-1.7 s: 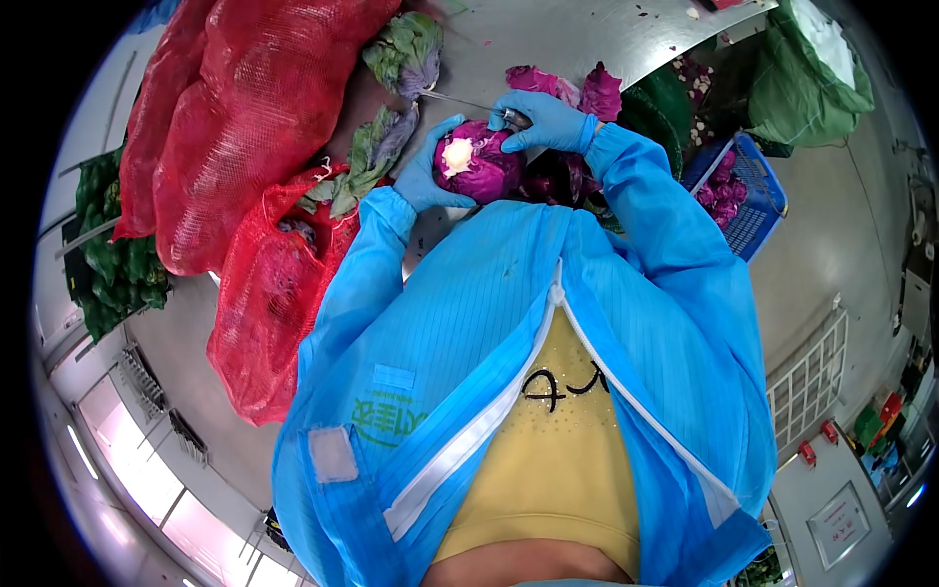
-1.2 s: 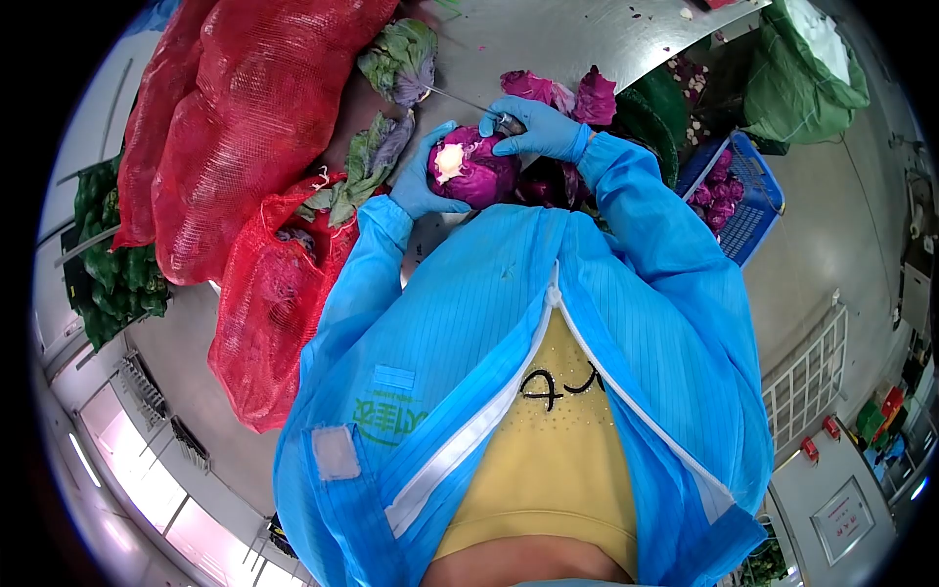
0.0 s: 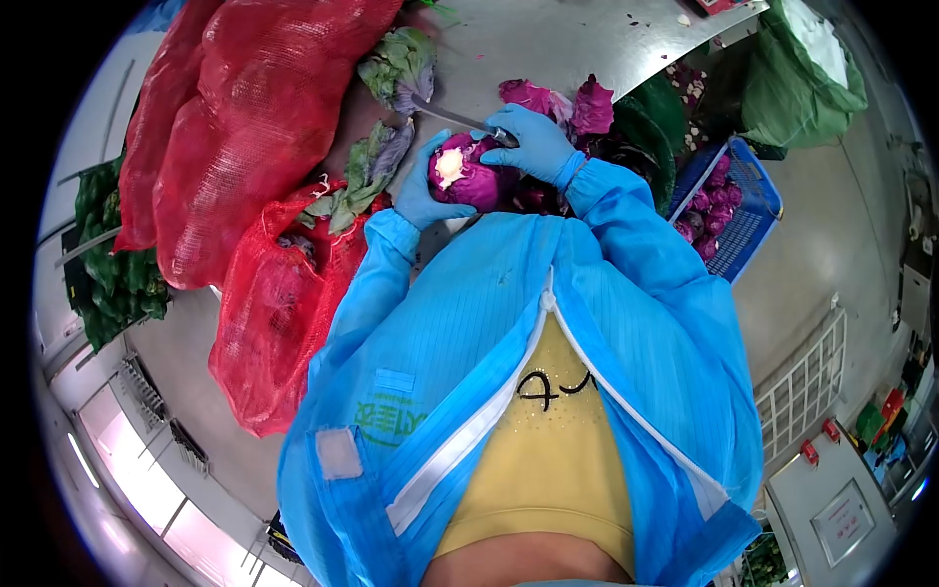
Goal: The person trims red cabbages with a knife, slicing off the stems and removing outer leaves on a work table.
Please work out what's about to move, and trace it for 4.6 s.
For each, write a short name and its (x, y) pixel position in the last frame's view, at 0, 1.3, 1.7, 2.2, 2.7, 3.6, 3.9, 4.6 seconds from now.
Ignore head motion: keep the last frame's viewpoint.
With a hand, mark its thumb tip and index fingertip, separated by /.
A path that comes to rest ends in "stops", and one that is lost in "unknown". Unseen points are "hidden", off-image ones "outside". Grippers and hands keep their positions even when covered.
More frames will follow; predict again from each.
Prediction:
red cabbage head: (471, 172) (460, 156) (450, 152) (456, 154) (438, 183) (466, 160) (468, 157) (487, 153)
small knife: (467, 122) (505, 129) (586, 113) (507, 103) (585, 101) (484, 130) (478, 130) (511, 134)
left hand: (474, 216)/(449, 135) (454, 185)/(428, 137) (411, 155)/(434, 145) (428, 153)/(420, 149) (420, 182)/(422, 174) (485, 199)/(423, 137) (494, 187)/(426, 138) (511, 185)/(446, 127)
right hand: (485, 160)/(487, 126) (508, 169)/(514, 143) (573, 149)/(588, 125) (493, 140)/(503, 136) (560, 134)/(574, 129) (507, 156)/(500, 136) (497, 156)/(500, 125) (510, 151)/(513, 127)

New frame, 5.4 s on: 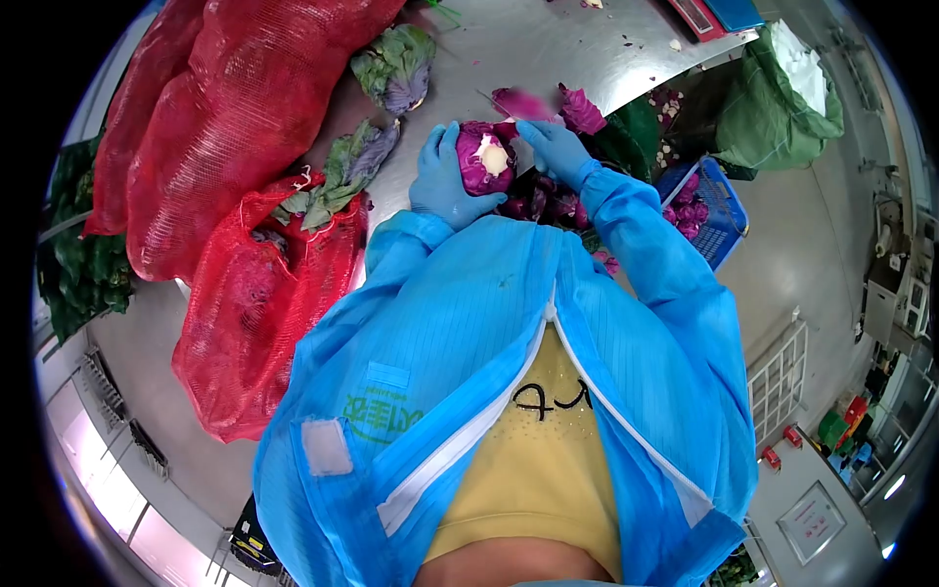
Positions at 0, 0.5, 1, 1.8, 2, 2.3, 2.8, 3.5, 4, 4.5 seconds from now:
red cabbage head: (486, 158) (437, 176) (448, 173) (427, 177) (427, 179) (429, 176) (429, 172) (438, 158) stops
small knife: (506, 114) (537, 127) (462, 114) (462, 139) (431, 142) (426, 146) (462, 127) (457, 105) (507, 104) (481, 133)
torn purple cabbage leaf: (505, 132) (525, 127) (523, 115) stops
left hand: (498, 198)/(452, 126) (459, 214)/(396, 155) (466, 214)/(409, 147) (442, 220)/(386, 152) (439, 220)/(387, 151) (438, 218)/(392, 150) (438, 212)/(395, 142) (450, 185)/(408, 127) (450, 175)/(404, 127) (443, 173)/(385, 137)
right hand: (514, 126)/(515, 129) (514, 136)/(532, 123) (466, 145)/(479, 140) (464, 161)/(469, 131) (456, 172)/(453, 145) (457, 174)/(454, 146) (457, 168)/(464, 150) (461, 147)/(459, 120) (493, 144)/(501, 135) (459, 152)/(483, 123)

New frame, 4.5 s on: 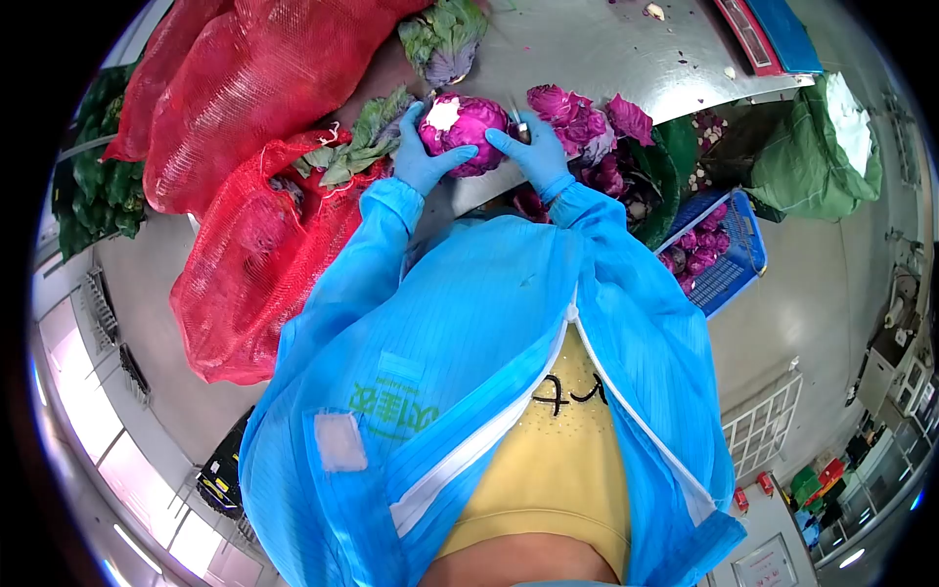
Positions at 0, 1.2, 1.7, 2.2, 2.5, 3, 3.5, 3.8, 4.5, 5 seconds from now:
red cabbage head: (465, 135) (487, 156) (466, 157) (452, 158) (455, 158) (451, 157) (483, 152) (489, 150) (505, 151) (516, 155)
small knife: (518, 120) (635, 111) (678, 124) (477, 122) (482, 117) (600, 111) (509, 108) (497, 136) (536, 109) (532, 47)
pointed purple cabbage leaf: (629, 120) (631, 116) (656, 128) hidden hidden hidden hidden hidden hidden hidden
torn purple cabbage leaf: (563, 113) (563, 113) (563, 113) (563, 113) (563, 113) (566, 122) (567, 113) (567, 113) (591, 106) hidden
left hand: (472, 153)/(420, 107) (481, 181)/(457, 124) (451, 185)/(435, 134) (438, 148)/(450, 150) (447, 147)/(439, 151) (411, 147)/(449, 138) (482, 161)/(464, 113) (495, 162)/(473, 114) (507, 170)/(480, 106) (515, 187)/(492, 112)
right hand: (491, 135)/(522, 111) (602, 125)/(615, 125) (630, 136)/(652, 138) (480, 150)/(499, 138) (479, 146)/(505, 141) (576, 125)/(596, 118) (505, 152)/(516, 113) (517, 146)/(524, 124) (521, 139)/(527, 91) (525, 86)/(539, 67)

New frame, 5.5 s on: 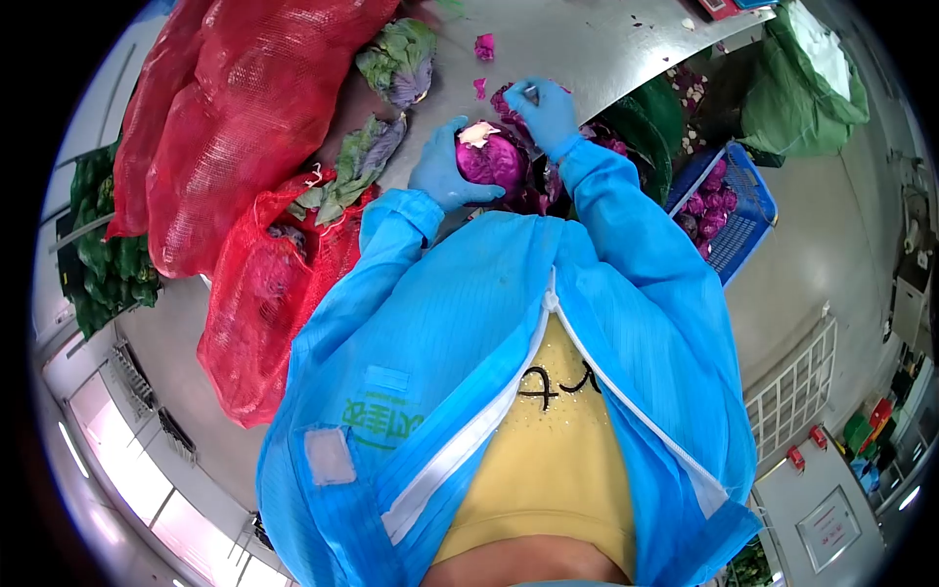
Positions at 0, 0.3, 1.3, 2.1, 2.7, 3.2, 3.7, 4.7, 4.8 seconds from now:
red cabbage head: (490, 160) (486, 160) (464, 152) (460, 150) (463, 149) (472, 140) (494, 139) (510, 123) (508, 123)
small knife: (525, 85) (519, 113) (530, 122) (527, 127) (508, 124) (555, 93) (503, 111) (517, 96) (515, 95)
broad purple cabbage leaf: (514, 106) (536, 99) stops
left hand: (497, 193)/(458, 121) (499, 190)/(447, 120) (451, 168)/(449, 138) (418, 158)/(455, 134) (430, 149)/(463, 135) (465, 158)/(444, 121) (506, 180)/(458, 103) (522, 158)/(473, 87) (522, 157)/(472, 87)
right hand: (500, 109)/(512, 93) (512, 144)/(517, 127) (507, 134)/(525, 105) (504, 138)/(509, 126) (492, 135)/(506, 125) (540, 123)/(552, 109) (524, 138)/(526, 108) (535, 114)/(532, 98) (533, 112)/(532, 101)

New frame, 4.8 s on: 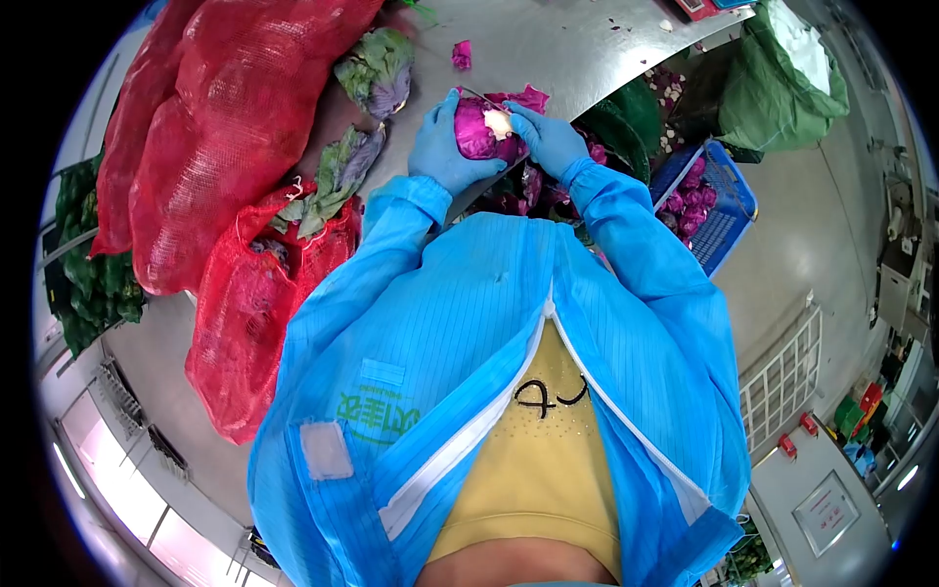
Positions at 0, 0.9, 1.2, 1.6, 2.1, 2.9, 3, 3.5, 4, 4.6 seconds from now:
red cabbage head: (487, 131) (483, 143) (480, 150) (484, 150) (491, 149) (473, 160) (462, 168) (452, 173) (464, 171) (438, 178)
small knife: (493, 103) (512, 115) (539, 108) (496, 113) (501, 116) (514, 101) (527, 102) (479, 117) (461, 98) (489, 115)
left hand: (501, 165)/(450, 96) (494, 177)/(449, 105) (491, 191)/(452, 113) (496, 189)/(459, 110) (497, 187)/(468, 107) (481, 201)/(448, 124) (472, 209)/(433, 135) (463, 213)/(420, 142) (469, 209)/(432, 135) (455, 222)/(406, 153)
right hand: (511, 120)/(510, 107) (498, 121)/(506, 103) (525, 113)/(545, 97) (511, 137)/(510, 119) (516, 138)/(513, 119) (501, 112)/(514, 95) (511, 113)/(527, 97) (464, 140)/(468, 134) (479, 118)/(490, 108) (480, 142)/(486, 116)

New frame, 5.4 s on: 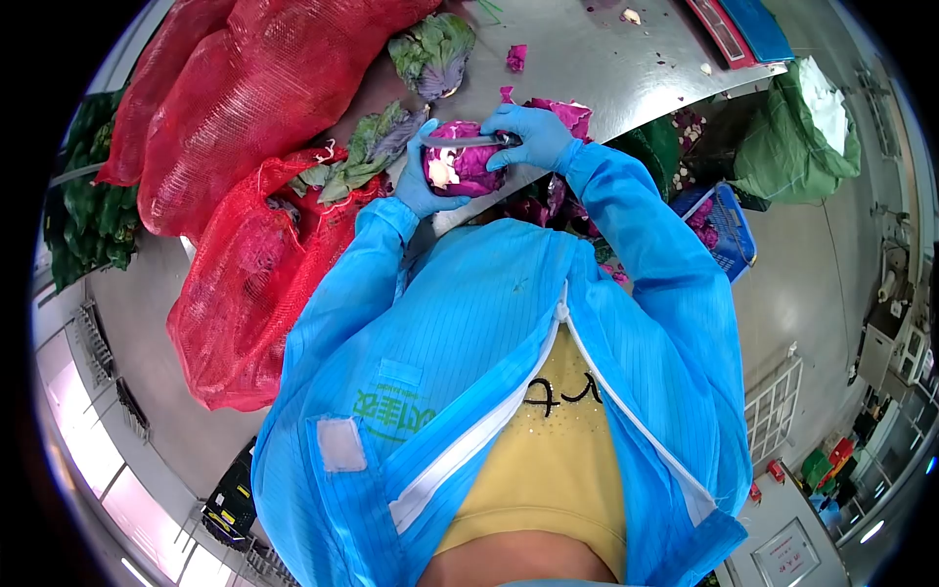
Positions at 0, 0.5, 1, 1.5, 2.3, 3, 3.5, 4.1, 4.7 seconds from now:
red cabbage head: (464, 158) (463, 152) (473, 149) (479, 149) (479, 142) (482, 138) (471, 139) (450, 150) (485, 147)
small knife: (472, 141) (511, 101) (630, 93) (495, 110) (546, 123) (482, 170) (513, 125) (506, 148) (576, 136)
left hand: (466, 203)/(433, 126) (467, 193)/(431, 117) (480, 188)/(438, 115) (483, 188)/(446, 110) (484, 177)/(449, 107) (494, 173)/(457, 105) (472, 166)/(433, 108) (440, 144)/(413, 148) (455, 135)/(467, 131)
right hand: (491, 169)/(488, 134) (499, 155)/(520, 138) (558, 123)/(582, 129) (497, 149)/(505, 119) (527, 155)/(552, 124) (511, 157)/(519, 152) (514, 153)/(537, 119) (483, 168)/(494, 126) (566, 160)/(574, 144)

